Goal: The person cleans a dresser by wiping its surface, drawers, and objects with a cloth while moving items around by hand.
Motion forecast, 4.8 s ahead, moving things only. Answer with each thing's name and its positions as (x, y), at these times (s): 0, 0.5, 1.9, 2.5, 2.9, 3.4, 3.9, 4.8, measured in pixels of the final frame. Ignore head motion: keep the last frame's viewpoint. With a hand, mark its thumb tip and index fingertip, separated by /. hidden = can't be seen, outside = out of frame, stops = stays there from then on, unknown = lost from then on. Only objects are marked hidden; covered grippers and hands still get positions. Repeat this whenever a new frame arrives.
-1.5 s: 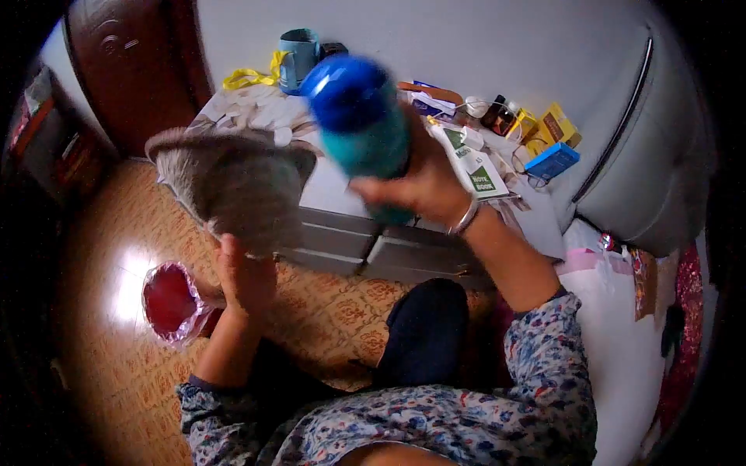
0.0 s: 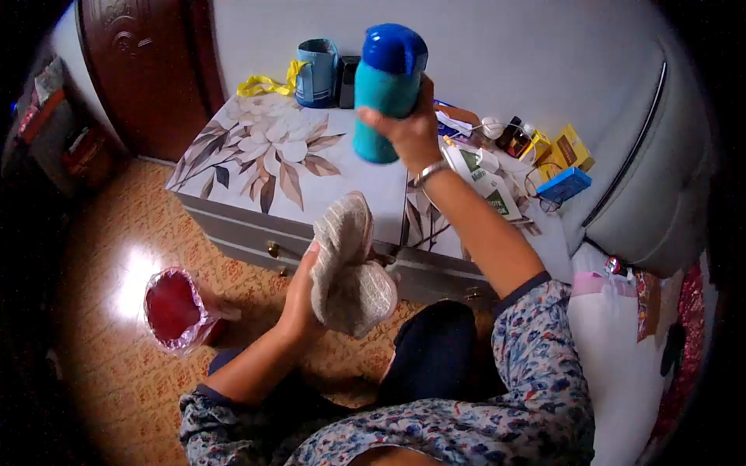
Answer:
beige striped cloth: (350, 268) (359, 262) (377, 178) (260, 126) (189, 171) (321, 135) (331, 198) (518, 329)
teal bottle with blue cap: (388, 93) (387, 78) stops
left hand: (317, 242)/(348, 234) (332, 249)/(345, 246) (331, 221)/(331, 188) (268, 220)/(250, 189) (267, 223)/(251, 191) (259, 218)/(253, 190) (257, 207)/(255, 193) (486, 226)/(490, 206)
right hand: (359, 117)/(404, 74) (366, 82)/(405, 68) (360, 212)/(367, 173) (254, 148)/(251, 131) (186, 189)/(179, 176) (331, 165)/(325, 151) (345, 242)/(335, 215) (525, 343)/(535, 323)

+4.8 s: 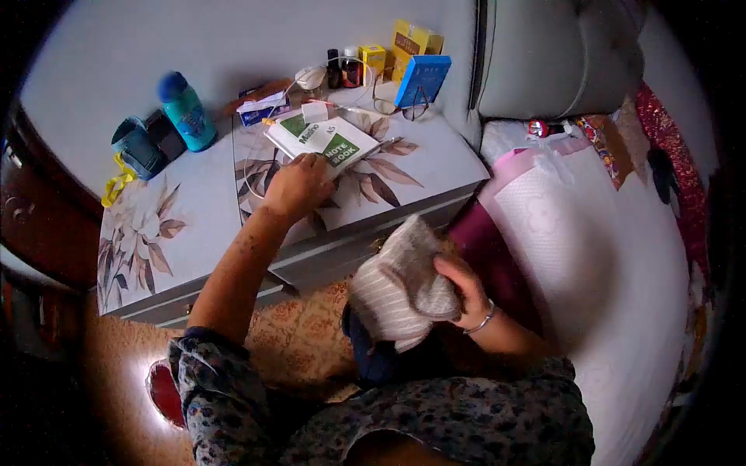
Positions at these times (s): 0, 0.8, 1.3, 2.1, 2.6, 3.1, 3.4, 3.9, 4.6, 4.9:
beige striped cloth: (403, 283) (314, 200) (393, 177) (433, 216) (362, 245) (316, 263) (265, 282) (180, 309) (140, 306) (142, 319)
left hand: (328, 184)/(323, 161) (314, 150)/(316, 142) (313, 167)/(323, 152) (311, 220)/(317, 198) (320, 294)/(327, 282) (325, 295)/(306, 269) (273, 296)/(256, 282) (204, 308)/(174, 306) (140, 318)/(129, 319) (151, 327)/(138, 335)
right hand: (424, 293)/(422, 266) (300, 233)/(291, 220) (386, 187)/(378, 173) (442, 213)/(447, 202) (368, 251)/(359, 244) (320, 262)/(309, 255) (261, 284)/(252, 277) (180, 313)/(178, 298) (216, 319)/(200, 306) (225, 326)/(212, 317)

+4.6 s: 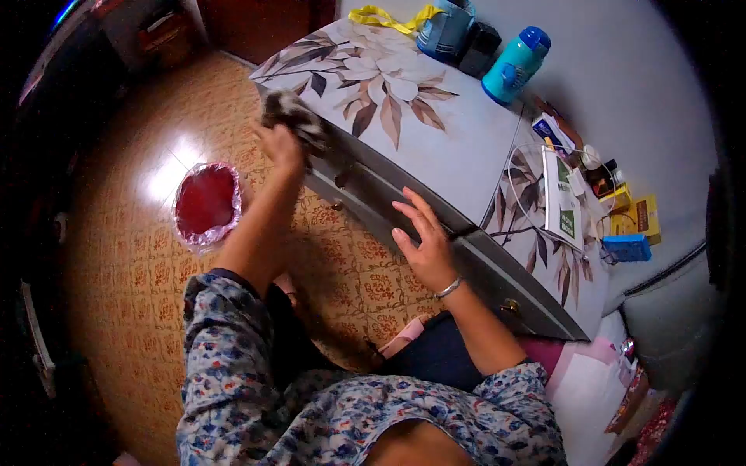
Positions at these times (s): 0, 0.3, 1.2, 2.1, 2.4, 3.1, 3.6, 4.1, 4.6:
beige striped cloth: (294, 118) (273, 126) (394, 225) (511, 326) (462, 300) (536, 274) (458, 134) (330, 136) (394, 102)
left hand: (282, 126)/(267, 113) (272, 140)/(250, 130) (410, 244)/(400, 230) (445, 296)/(446, 288) (435, 287)/(435, 276) (474, 207)/(475, 194) (430, 217)/(442, 181) (418, 229)/(428, 201) (420, 154)/(441, 120)
right hand: (398, 231)/(398, 205) (398, 244)/(393, 224) (411, 278)/(421, 262) (512, 320)/(508, 320) (459, 295)/(453, 293) (530, 291)/(538, 261) (459, 116)/(462, 118) (327, 121)/(317, 115) (441, 133)/(445, 89)

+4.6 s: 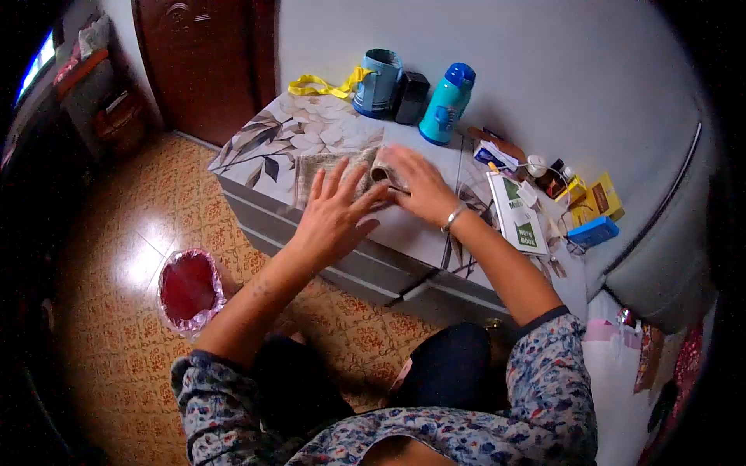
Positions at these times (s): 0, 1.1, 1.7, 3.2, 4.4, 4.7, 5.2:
beige striped cloth: (340, 177) (317, 177) (395, 176) (470, 218) (414, 212) (412, 212) (430, 217)
thin-framed eyeglasses: (571, 241) (571, 241) (571, 241) (587, 230) (390, 126) (388, 130) (379, 131)
left hand: (372, 220)/(383, 187) (318, 227)/(327, 200) (383, 217)/(391, 191) (455, 246)/(462, 222) (452, 246)/(454, 220) (452, 246)/(453, 221) (449, 247)/(448, 229)
right hand: (388, 194)/(384, 152) (338, 220)/(327, 193) (396, 212)/(396, 186) (597, 225)/(598, 221) (392, 168)/(383, 162) (393, 165)/(379, 155) (429, 184)/(421, 164)

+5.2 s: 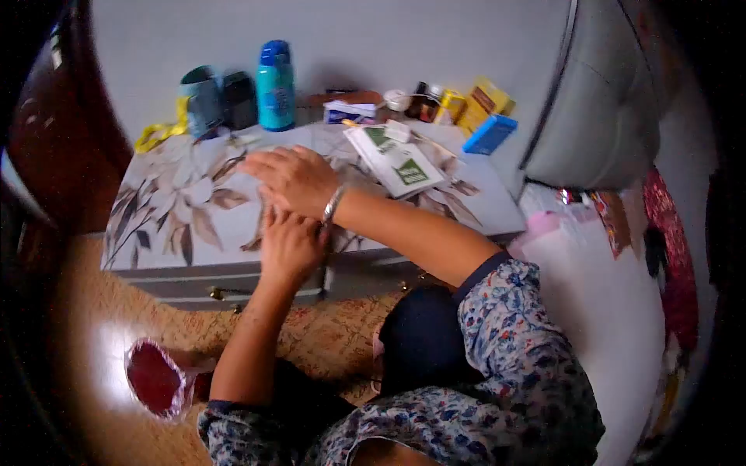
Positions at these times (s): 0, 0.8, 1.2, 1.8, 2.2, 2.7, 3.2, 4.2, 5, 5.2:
beige striped cloth: (291, 210) (339, 190) (334, 187) (332, 187) (282, 197) (280, 194) (285, 197) (304, 206) (334, 209) (334, 205)
white charger with cable: (397, 132) (397, 132) (397, 132) (397, 132) (385, 127) (340, 192) (348, 167) (643, 249) (608, 302) (608, 302)
left hand: (324, 229)/(317, 211) (327, 224)/(326, 197) (327, 224)/(324, 197) (324, 221)/(323, 199) (241, 202)/(249, 195) (243, 201)/(246, 192) (249, 200)/(254, 194) (253, 200)/(254, 192) (309, 219)/(305, 205) (324, 224)/(325, 199)
right hand: (267, 182)/(249, 167) (401, 176)/(418, 144) (397, 156)/(406, 158) (411, 145)/(414, 134) (404, 127)/(404, 125) (355, 217)/(358, 204) (355, 178)/(363, 171) (633, 256)/(633, 256) (491, 195)/(495, 195) (402, 163)/(416, 166)

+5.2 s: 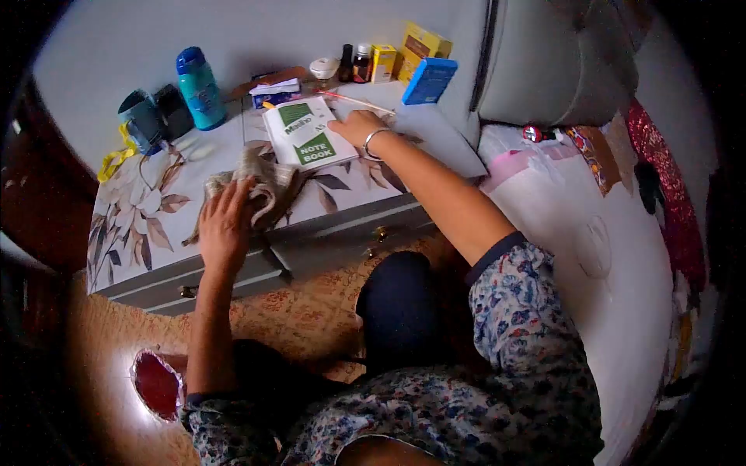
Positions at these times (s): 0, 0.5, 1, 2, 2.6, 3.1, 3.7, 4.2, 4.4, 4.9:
beige striped cloth: (254, 186) (265, 171) (268, 171) (281, 176) (284, 177) (350, 173) (377, 143) (354, 155) (345, 135) (353, 136)
green and white notebook: (308, 133) (309, 129) (307, 132) (406, 81) (595, 209) (592, 209) stops
thin pink and cream brush: (359, 103) (359, 103) (359, 103) (359, 103) (359, 103) (359, 103) (359, 103) (359, 103) (359, 103) (385, 108)
left hand: (247, 207)/(244, 183) (287, 184)/(282, 159) (288, 186)/(285, 162) (282, 186)/(280, 163) (283, 187)/(281, 163) (353, 198)/(357, 167) (398, 172)/(389, 145) (357, 178)/(353, 148) (355, 161)/(350, 136) (355, 163)/(355, 137)
right hand: (327, 129)/(347, 129) (317, 120)/(332, 131) (321, 125)/(339, 127) (436, 80)/(430, 75) (604, 208)/(608, 215) (586, 204)/(599, 194) (378, 130)/(371, 123) (348, 142)/(341, 127) (355, 101)/(353, 88) (414, 125)/(412, 118)

